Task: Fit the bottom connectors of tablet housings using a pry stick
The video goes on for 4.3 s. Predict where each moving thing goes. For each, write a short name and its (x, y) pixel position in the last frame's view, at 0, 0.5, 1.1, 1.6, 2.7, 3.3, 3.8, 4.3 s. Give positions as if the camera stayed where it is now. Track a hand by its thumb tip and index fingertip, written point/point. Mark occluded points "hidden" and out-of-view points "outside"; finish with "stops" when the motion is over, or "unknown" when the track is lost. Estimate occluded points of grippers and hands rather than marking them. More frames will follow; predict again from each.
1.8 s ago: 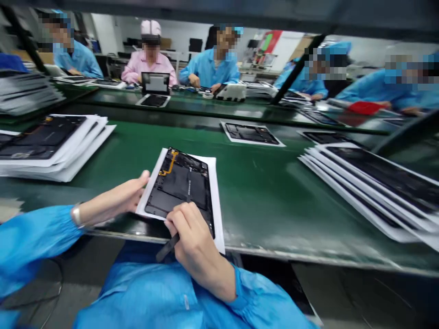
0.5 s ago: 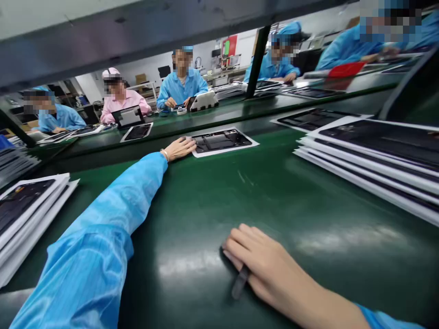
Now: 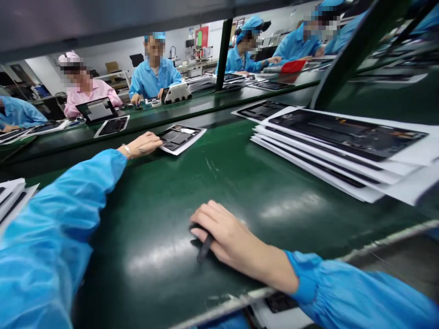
black pry stick: (205, 248) outside (156, 321) (160, 325) outside outside outside (127, 303)
black tablet housing on white sheet: (178, 138) (140, 242) (131, 249) (134, 248) (151, 235) stops
left hand: (159, 148)/(160, 148) (145, 305)/(145, 306) (108, 279)/(116, 282) (101, 295)/(104, 299) (94, 305)/(94, 307) (86, 322)/(94, 306) outside/(97, 310) (99, 327)/(110, 279)
right hand: (196, 227)/(194, 232) outside/(158, 320) (139, 304)/(127, 303) (146, 308)/(123, 305) (110, 322)/(103, 313) (110, 324)/(105, 305) outside/(103, 286) (126, 301)/(107, 299)

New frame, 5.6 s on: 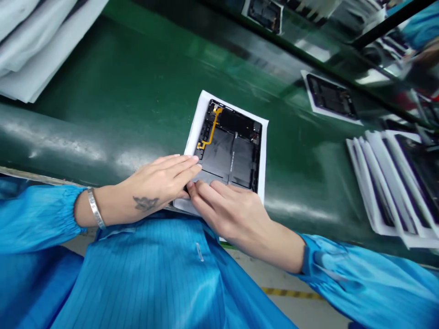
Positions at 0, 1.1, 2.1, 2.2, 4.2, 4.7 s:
black pry stick: hidden (232, 260) (237, 204) (236, 204) hidden (303, 183)
left hand: (192, 194)/(202, 169) (171, 191)/(189, 184) (195, 196)/(201, 187) (196, 196)/(201, 187) outside outside
right hand: (196, 197)/(197, 200) (205, 221)/(207, 213) (211, 192)/(205, 198) (211, 192)/(204, 198) unknown

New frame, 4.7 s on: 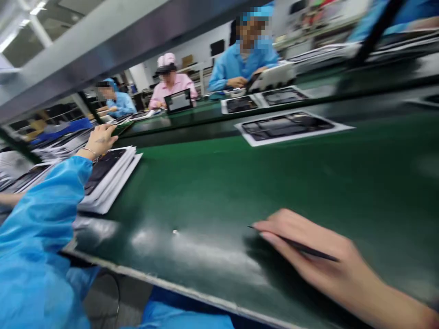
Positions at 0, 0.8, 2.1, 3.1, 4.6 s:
black pry stick: (295, 244) (299, 260) (257, 293) (212, 273) (217, 274)
black tablet housing on white sheet: (288, 126) (285, 129) (231, 224) (239, 221) (239, 221)
left hand: (128, 139)/(127, 130) (245, 143)/(246, 139) (218, 297)/(214, 304) (194, 252)/(198, 253) (182, 261)/(192, 251)
right hand: (295, 279)/(274, 257) (272, 246)/(264, 251) (236, 270)/(217, 256) (210, 256)/(199, 264) (199, 275)/(202, 237)

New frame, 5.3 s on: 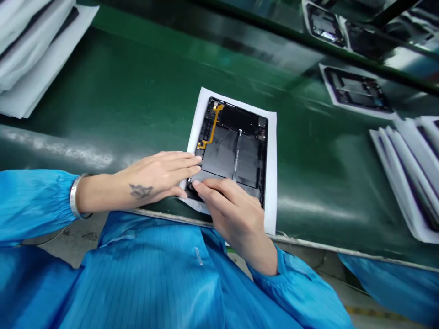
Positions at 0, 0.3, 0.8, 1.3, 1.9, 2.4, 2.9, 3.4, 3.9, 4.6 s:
black pry stick: (215, 198) (213, 195) (210, 199) (212, 197) (214, 196) (218, 218) (222, 246) (237, 262) (248, 257) (240, 203)
left hand: (187, 194)/(200, 172) (187, 191)/(199, 172) (187, 193)/(198, 173) (187, 192)/(198, 170) (188, 194)/(199, 172) (186, 194)/(200, 173) (177, 185)/(193, 183) (177, 186)/(191, 183) (176, 188)/(195, 185) (188, 200)/(204, 184)
right hand: (205, 193)/(193, 184) (203, 196)/(193, 187) (196, 203)/(194, 197) (200, 199)/(195, 200) (205, 196)/(194, 189) (260, 198)/(252, 174) (201, 220)/(196, 208) (217, 222)/(209, 212) (228, 223)/(222, 213) (214, 193)/(202, 194)

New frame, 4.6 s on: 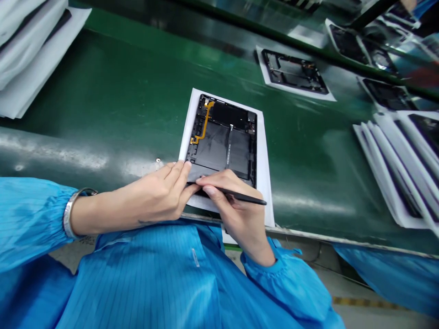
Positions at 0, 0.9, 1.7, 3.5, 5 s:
black pry stick: (232, 194) (232, 198) (258, 213) (292, 153) hidden
black tablet housing on white sheet: (294, 71) (294, 71) (294, 71) (294, 71) (234, 162)
left hand: (183, 194)/(198, 178) (173, 179)/(184, 177) (185, 188)/(197, 183) unknown
right hand: (207, 185)/(195, 186) (204, 189)/(195, 190) (230, 201)/(221, 200) (273, 148)/(260, 150) unknown

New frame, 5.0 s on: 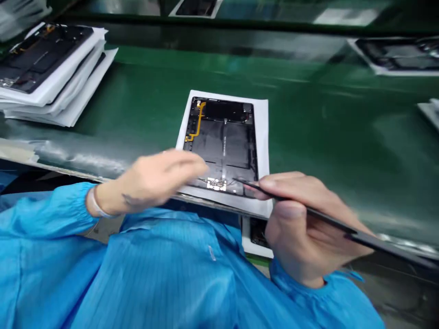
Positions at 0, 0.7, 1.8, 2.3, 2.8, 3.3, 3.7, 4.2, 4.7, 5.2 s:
black pry stick: hidden (252, 179) (192, 194) (187, 197) (183, 197) (202, 174) hidden hidden hidden hidden
left hand: (188, 178)/(205, 176) (181, 164)/(187, 172) (182, 167)/(182, 170) (171, 171)/(174, 173) (164, 177)/(176, 169) (176, 182)/(188, 160) (177, 180)/(189, 158) (178, 179)/(189, 161) (175, 178)/(188, 161) (168, 177)/(181, 158)

